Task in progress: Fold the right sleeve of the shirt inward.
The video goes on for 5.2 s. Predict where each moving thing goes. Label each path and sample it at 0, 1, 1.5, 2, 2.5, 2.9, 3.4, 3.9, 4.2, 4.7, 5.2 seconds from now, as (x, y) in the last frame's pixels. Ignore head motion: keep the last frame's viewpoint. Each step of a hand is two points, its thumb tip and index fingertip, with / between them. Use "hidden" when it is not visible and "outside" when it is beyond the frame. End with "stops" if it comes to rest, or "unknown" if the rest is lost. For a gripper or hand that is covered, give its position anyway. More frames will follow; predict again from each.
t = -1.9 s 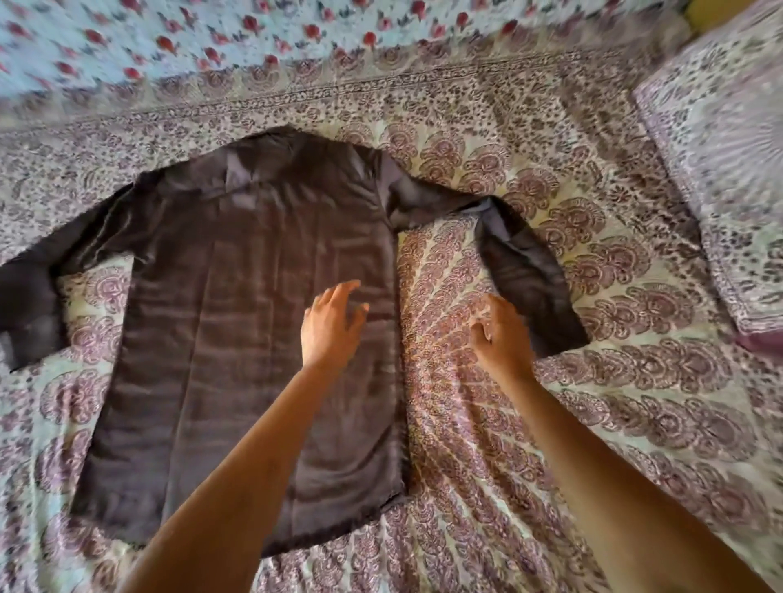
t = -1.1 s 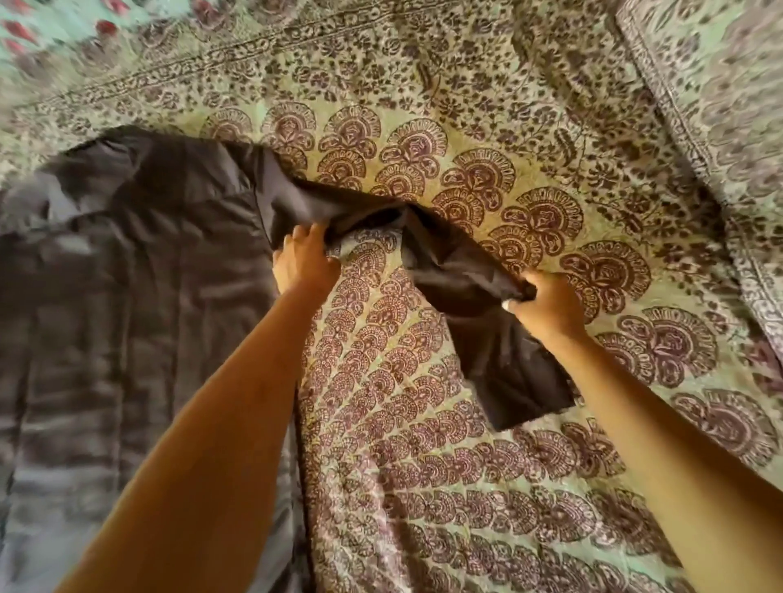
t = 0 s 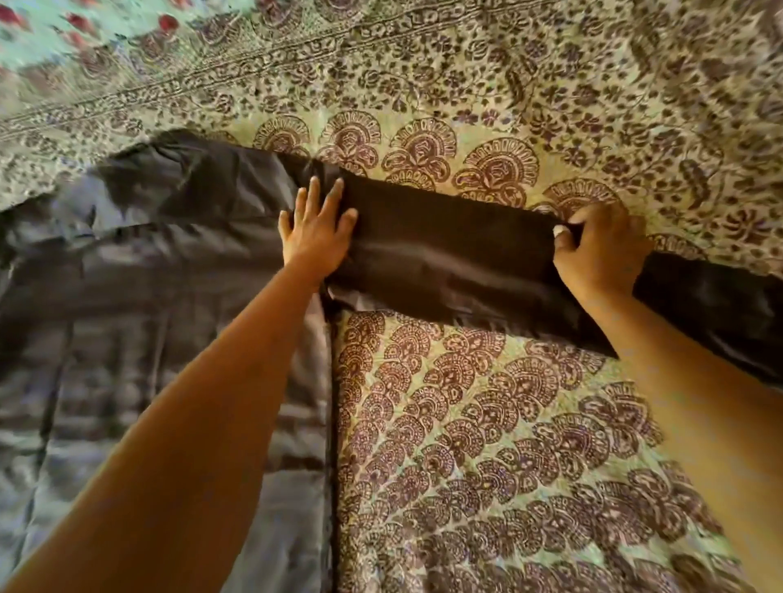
dark brown long-sleeved shirt: (147, 355) (198, 316) (286, 304) (247, 315) (172, 334) (208, 336) (230, 309) (254, 315) (238, 312) (215, 325) (147, 449)
left hand: (349, 212)/(336, 181) (455, 259)/(439, 219) (612, 296)/(600, 249) (606, 305)/(603, 257) (476, 264)/(458, 223) (568, 269)/(519, 230) (523, 233)/(479, 200) (636, 261)/(623, 214) (573, 268)/(559, 225) (582, 264)/(565, 225) (392, 551)/(344, 422)
right hand: (566, 228)/(582, 221) (725, 302)/(771, 273) outside (678, 298)/(710, 257) (635, 319)/(663, 271) (774, 356)/outside outside outside (630, 297)/(658, 251) (746, 329)/outside outside/(681, 495)

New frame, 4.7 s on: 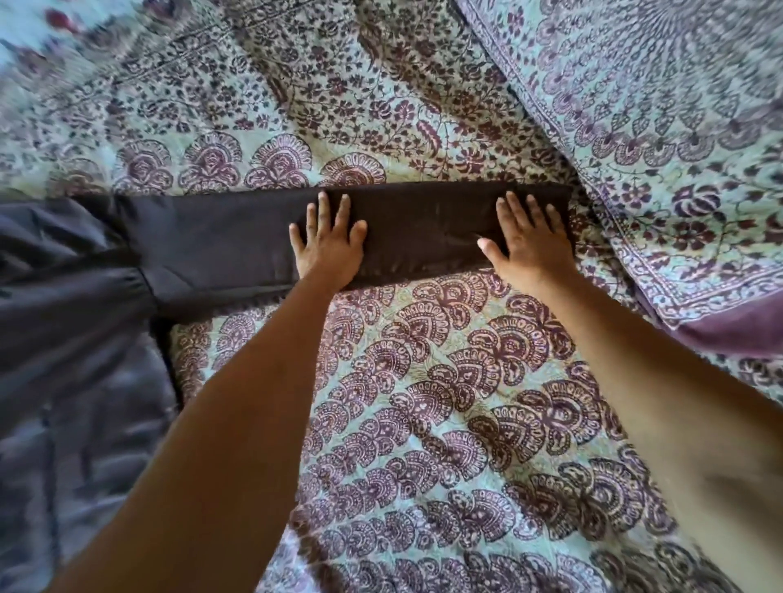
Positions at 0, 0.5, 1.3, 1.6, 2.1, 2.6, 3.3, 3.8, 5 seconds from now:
dark brown long-sleeved shirt: (49, 379) outside outside outside outside outside outside outside outside
left hand: (359, 222)/(342, 194) (87, 463)/(57, 389) unknown
right hand: (483, 236)/(503, 195) (320, 432)/(334, 352) unknown

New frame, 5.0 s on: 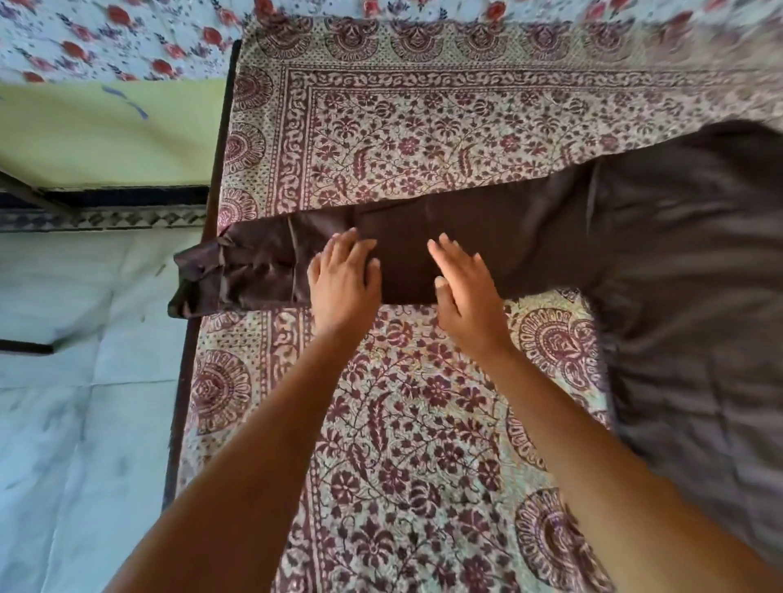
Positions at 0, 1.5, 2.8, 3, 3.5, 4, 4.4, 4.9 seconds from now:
dark brown long-sleeved shirt: (722, 342) (753, 349) (748, 342) (751, 339) (698, 311) (564, 241) (556, 236) (506, 238)
left hand: (374, 258)/(372, 237) (539, 232)/(532, 197) (546, 227)/(546, 193) (471, 191)/(459, 161) (376, 219)/(364, 186) (338, 244)/(322, 210) (223, 231)/(189, 207) (210, 263)/(198, 241)
right hand: (440, 276)/(434, 241) (603, 293)/(632, 263) (574, 251)/(591, 222) (571, 253)/(590, 223) (520, 260)/(532, 226) (423, 266)/(436, 232) (419, 263)/(435, 225) (377, 279)/(392, 241)

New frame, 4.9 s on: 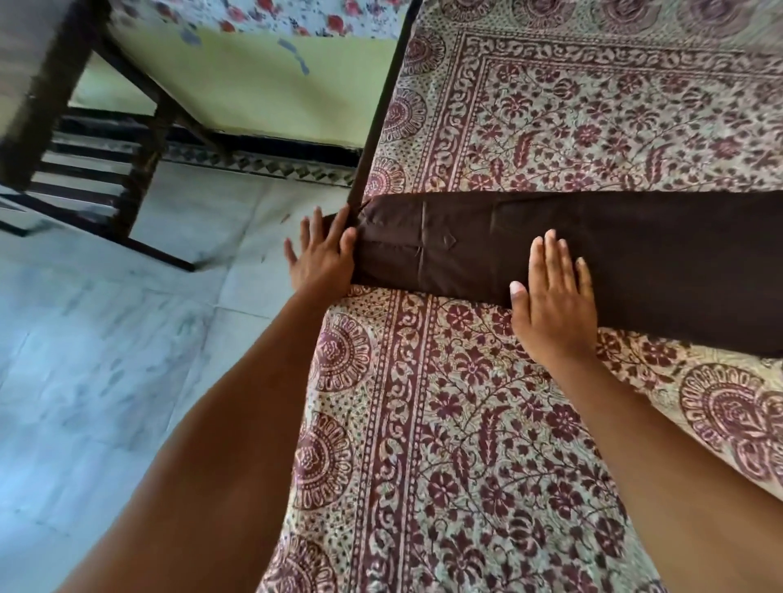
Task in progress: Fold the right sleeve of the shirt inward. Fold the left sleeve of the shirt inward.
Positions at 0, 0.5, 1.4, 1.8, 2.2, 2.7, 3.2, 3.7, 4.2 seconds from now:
dark brown long-sleeved shirt: (697, 269) outside outside outside outside outside outside outside outside
left hand: (350, 228)/(342, 204) (385, 265)/(358, 228) outside outside outside outside outside outside outside
right hand: (518, 282)/(542, 243) (549, 286)/(576, 240) outside outside (764, 435)/(755, 377) outside outside outside outside

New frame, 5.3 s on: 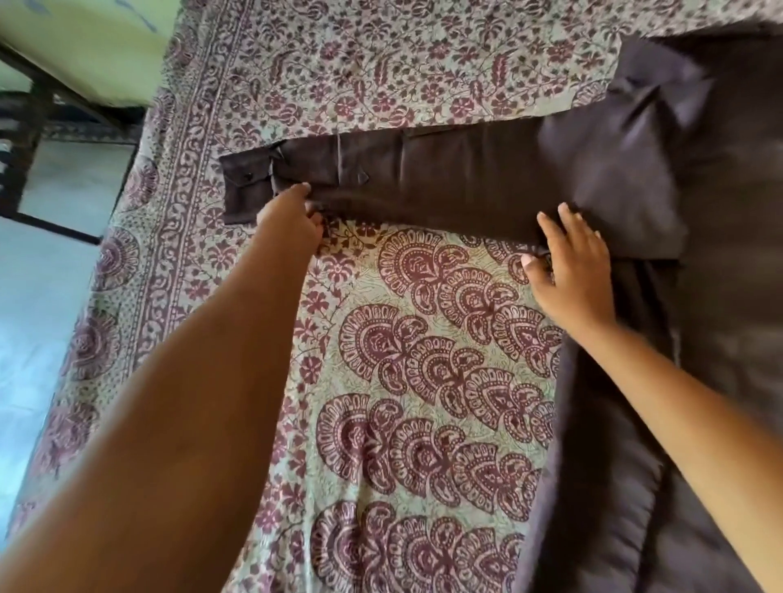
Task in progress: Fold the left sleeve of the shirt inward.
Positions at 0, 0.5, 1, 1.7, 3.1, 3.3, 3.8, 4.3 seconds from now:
dark brown long-sleeved shirt: (716, 306) outside outside outside (725, 316) (732, 312) (740, 333) outside
left hand: (312, 183)/(314, 195) (628, 145)/(602, 143) outside (642, 517)/(628, 451) (631, 57)/(623, 45) (667, 50)/(662, 32) (699, 106)/(680, 78) (613, 395)/(603, 344)
right hand: (528, 260)/(541, 219) (761, 156)/(655, 188) outside outside outside outside outside (673, 359)/(654, 310)

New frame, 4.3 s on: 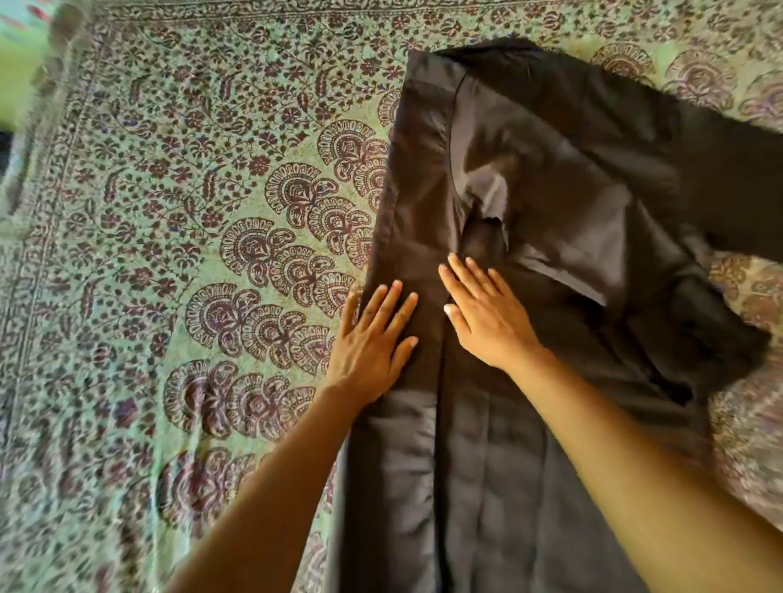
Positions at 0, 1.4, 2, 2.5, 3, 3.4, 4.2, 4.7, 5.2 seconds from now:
dark brown long-sleeved shirt: (544, 306) (530, 338) (535, 347) (559, 343) (685, 376) (568, 366) (538, 337) (541, 317) (540, 280)
left hand: (411, 338)/(408, 300) outside/(416, 570) (525, 381)/(528, 366) (741, 308)/(691, 218) (561, 275)/(533, 251) (336, 508)/(334, 511) (395, 584)/outside (422, 242)/(427, 241) (465, 102)/(454, 110)
right hand: (445, 302)/(441, 267) (420, 359)/(415, 311) (660, 352)/(717, 321) (767, 311)/(778, 300) (646, 254)/(547, 299) (508, 264)/(532, 214) (491, 386)/(524, 350) (534, 269)/(557, 256) (493, 145)/(496, 130)

